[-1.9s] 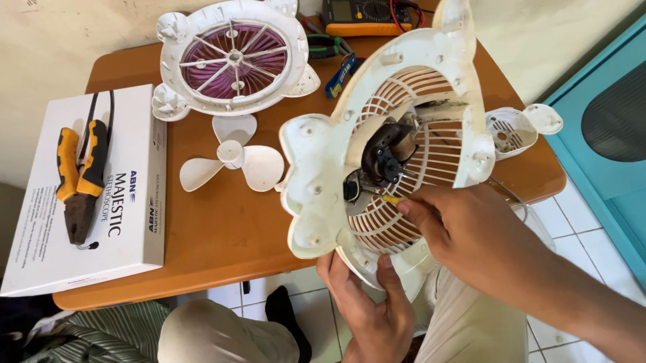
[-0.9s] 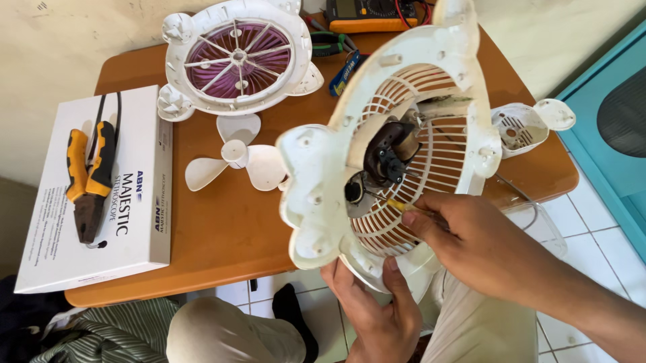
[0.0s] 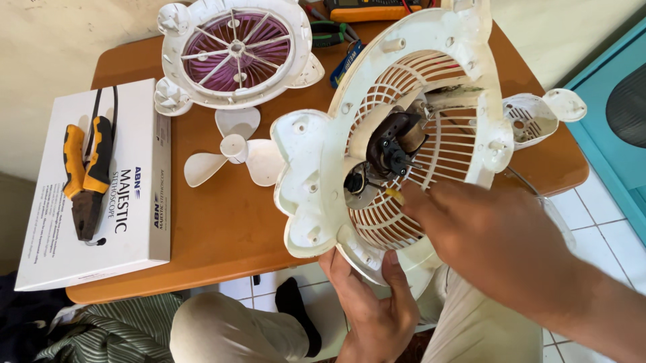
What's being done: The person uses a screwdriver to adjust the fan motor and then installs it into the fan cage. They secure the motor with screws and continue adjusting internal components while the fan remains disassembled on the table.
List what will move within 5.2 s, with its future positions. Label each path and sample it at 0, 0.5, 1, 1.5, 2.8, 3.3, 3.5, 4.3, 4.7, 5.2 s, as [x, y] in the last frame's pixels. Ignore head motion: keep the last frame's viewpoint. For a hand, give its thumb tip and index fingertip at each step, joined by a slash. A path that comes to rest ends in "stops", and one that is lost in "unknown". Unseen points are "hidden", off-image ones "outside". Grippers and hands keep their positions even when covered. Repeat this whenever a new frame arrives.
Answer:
white fan cage with motor: [401, 147] [401, 149] [406, 144] [406, 144] [402, 147] [374, 147] [370, 145] [371, 143] [375, 139] [388, 146]
yellow and clear screwdriver: [399, 197] [408, 188] [416, 201] [370, 186] [407, 201] [632, 235] [569, 245] [553, 242] [560, 246] [633, 221]
left hand: [390, 254]/[352, 234] [390, 254]/[350, 233] [370, 249]/[331, 223] [366, 250]/[328, 223] [365, 246]/[328, 221] [350, 246]/[309, 228] [351, 245]/[301, 226] [352, 238]/[303, 220] [354, 231]/[312, 214] [338, 221]/[290, 203]
right hand: [426, 220]/[409, 186] [410, 201]/[423, 202] [420, 224]/[419, 193] [380, 211]/[376, 183] [407, 221]/[403, 194] [635, 236]/[628, 230] [571, 248]/[571, 240] [554, 243]/[556, 236] [561, 249]/[561, 241] outside/[630, 218]

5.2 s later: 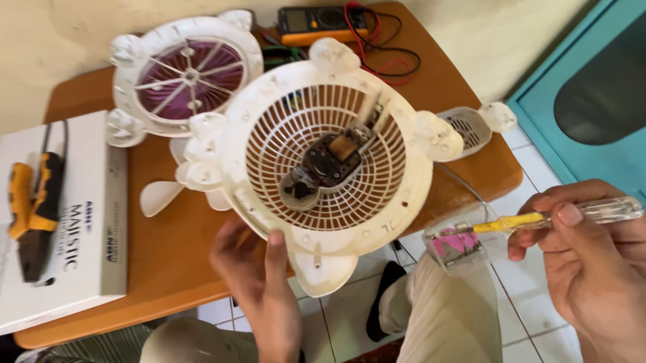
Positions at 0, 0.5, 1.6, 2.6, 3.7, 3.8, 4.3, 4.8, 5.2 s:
white fan cage with motor: [325, 161] [327, 156] [326, 151] [340, 151] [340, 151] [343, 154] [334, 154] stops
yellow and clear screwdriver: [545, 219] [439, 230] [410, 189] [319, 217] [290, 211] [288, 201] [282, 222] [299, 220] [321, 223]
left hand: [279, 237]/[234, 222] [354, 285]/[331, 271] [257, 203]/[242, 180] [295, 245]/[255, 214] [299, 246]/[260, 217] [301, 247]/[262, 218] [296, 245]/[250, 212] [298, 246]/[253, 219] [301, 241]/[251, 220]
right hand: [566, 211]/[542, 216] [466, 213]/[445, 213] [421, 187]/[411, 180] [316, 219]/[320, 202] [287, 219]/[287, 194] [284, 211]/[286, 186] [278, 231]/[274, 205] [298, 231]/[307, 213] [329, 244]/[354, 236]

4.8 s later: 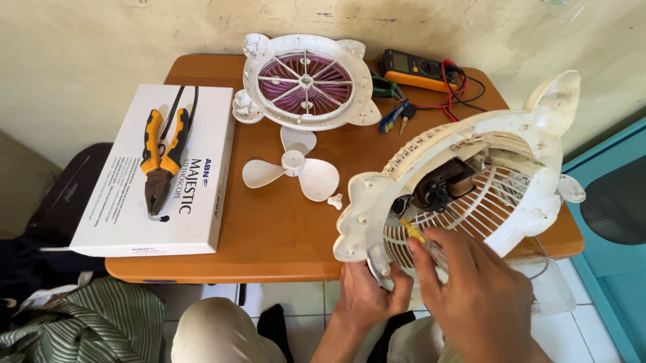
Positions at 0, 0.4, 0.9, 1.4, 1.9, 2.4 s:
white fan cage with motor: [454, 194] [454, 190] [454, 192] [455, 190] [457, 190] [438, 179]
yellow and clear screwdriver: [422, 240] [415, 249] [416, 246] [413, 243] [417, 232] [404, 222]
left hand: [394, 264]/[369, 230] [399, 260]/[370, 230] [398, 261]/[369, 229] [402, 261]/[375, 230] [399, 262]/[370, 230] [396, 258]/[361, 218]
right hand: [418, 250]/[432, 236] [422, 269]/[445, 268] [418, 259]/[442, 240] [412, 261]/[427, 241] [419, 250]/[438, 237] [409, 248]/[438, 244]

